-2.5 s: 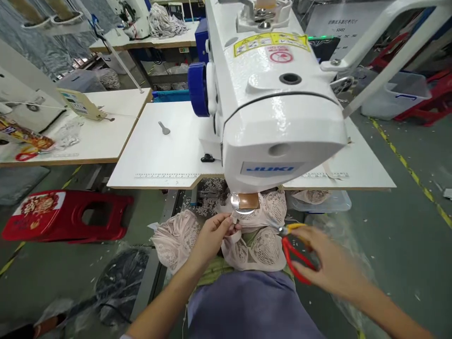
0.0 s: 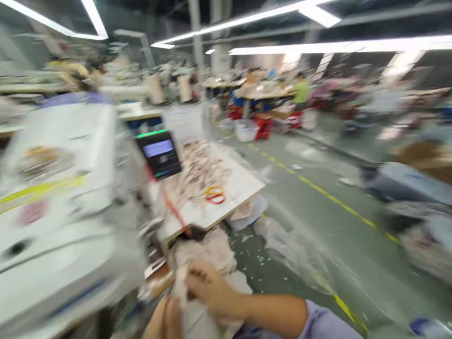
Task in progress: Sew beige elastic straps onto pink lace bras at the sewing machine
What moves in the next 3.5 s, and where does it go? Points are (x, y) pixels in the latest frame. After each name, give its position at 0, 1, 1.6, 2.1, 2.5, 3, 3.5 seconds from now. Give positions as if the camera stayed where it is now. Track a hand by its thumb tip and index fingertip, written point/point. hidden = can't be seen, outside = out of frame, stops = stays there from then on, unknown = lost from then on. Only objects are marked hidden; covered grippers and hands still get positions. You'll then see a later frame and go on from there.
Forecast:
pink lace bra with beige straps: (201, 311) (202, 289) (195, 290) (196, 282) (201, 278) (196, 300) (207, 334)
left hand: (202, 286)/(202, 287) (172, 295)/(178, 293) (162, 308)/(163, 300) (168, 301)/(170, 295) (173, 301)/(175, 293) (152, 320)/(157, 307) (188, 330)/(191, 320)
right hand: (168, 309)/(169, 320) (171, 248)/(169, 251) (167, 254)/(164, 254) (171, 251)/(173, 252) (174, 248)/(175, 249) (178, 255)/(181, 261) outside

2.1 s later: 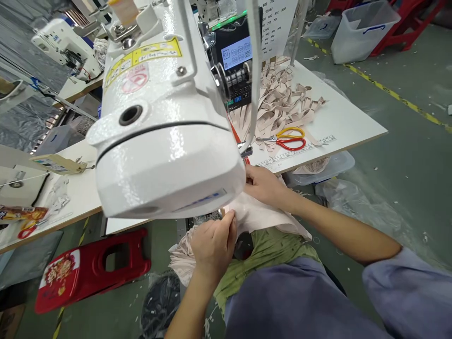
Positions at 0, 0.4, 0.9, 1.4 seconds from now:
pink lace bra with beige straps: (256, 213) (261, 212) (255, 225) (262, 250)
left hand: (232, 218)/(233, 214) (236, 219)/(237, 214) (220, 223)/(223, 217) (246, 240)/(249, 235)
right hand: (234, 182)/(235, 184) (236, 181)/(237, 182) (242, 188)/(242, 193) (268, 262)/(263, 269)

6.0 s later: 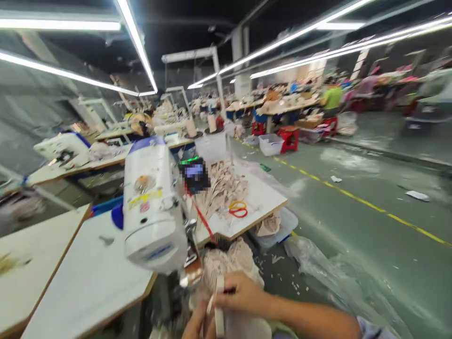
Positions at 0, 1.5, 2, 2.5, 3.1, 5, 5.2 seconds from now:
pink lace bra with beige straps: (227, 318) (226, 325) (227, 333) (220, 317) (220, 309) (231, 300) (223, 299)
left hand: (223, 290)/(220, 283) (204, 290)/(211, 284) (200, 299)/(208, 287) (198, 299)/(205, 294) (193, 302)/(201, 293) (215, 299)/(209, 276) (206, 312)/(195, 288)

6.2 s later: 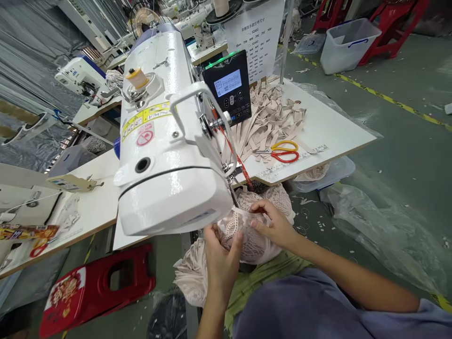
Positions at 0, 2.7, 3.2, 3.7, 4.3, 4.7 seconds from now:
pink lace bra with beige straps: (247, 235) hidden hidden hidden (238, 243) (240, 245)

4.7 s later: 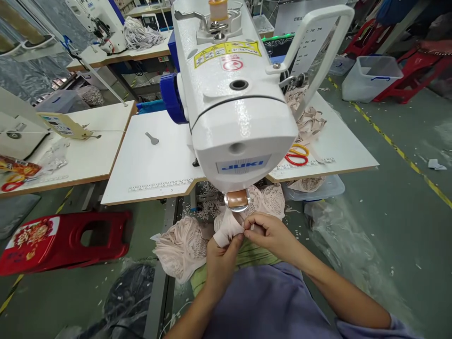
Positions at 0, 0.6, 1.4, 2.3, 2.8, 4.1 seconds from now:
pink lace bra with beige straps: (230, 228) (231, 227) (233, 226) (234, 226) (230, 217) (225, 214)
left hand: (244, 232)/(247, 230) (245, 233)/(247, 230) (243, 237)/(249, 233) (247, 228)/(240, 233) (224, 256)/(210, 209) (228, 226)/(235, 205)
right hand: (245, 231)/(244, 232) (246, 233)/(247, 240) (250, 235)/(253, 234) (250, 233)/(252, 237) (247, 212)/(247, 214) (250, 204)/(240, 206)

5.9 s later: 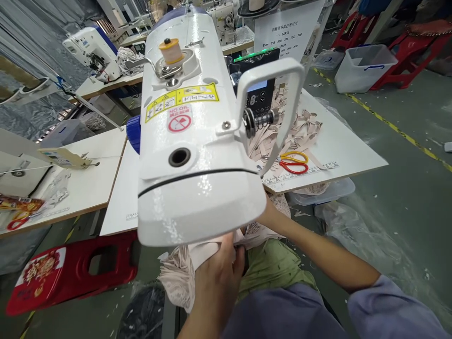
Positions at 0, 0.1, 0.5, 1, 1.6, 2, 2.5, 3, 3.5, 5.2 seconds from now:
red and yellow handled scissors: (287, 162) (287, 162) (287, 162) (287, 162) (287, 162) (287, 162) (283, 163) (302, 245) (268, 266) hidden
pink lace bra with beige straps: (225, 243) (224, 241) (222, 238) (242, 251) (241, 254) (243, 250) (240, 247) (244, 244) (243, 250) (250, 255)
left hand: (236, 247)/(230, 218) (234, 247)/(228, 218) (233, 246)/(226, 220) (269, 279)/(251, 248) (246, 241)/(247, 257) (243, 242)/(246, 258) (235, 241)/(235, 255) (240, 239)/(243, 248) (245, 243)/(248, 256) (254, 250)/(256, 262)
right hand: (231, 198)/(226, 192) (231, 197)/(228, 189) (241, 199)/(241, 191) (255, 234)/(255, 237) (247, 239)/(241, 240) (247, 244)/(245, 241) (276, 168)/(269, 164) (315, 236)/(304, 224) (285, 261)/(273, 250) (271, 241)/(259, 234)

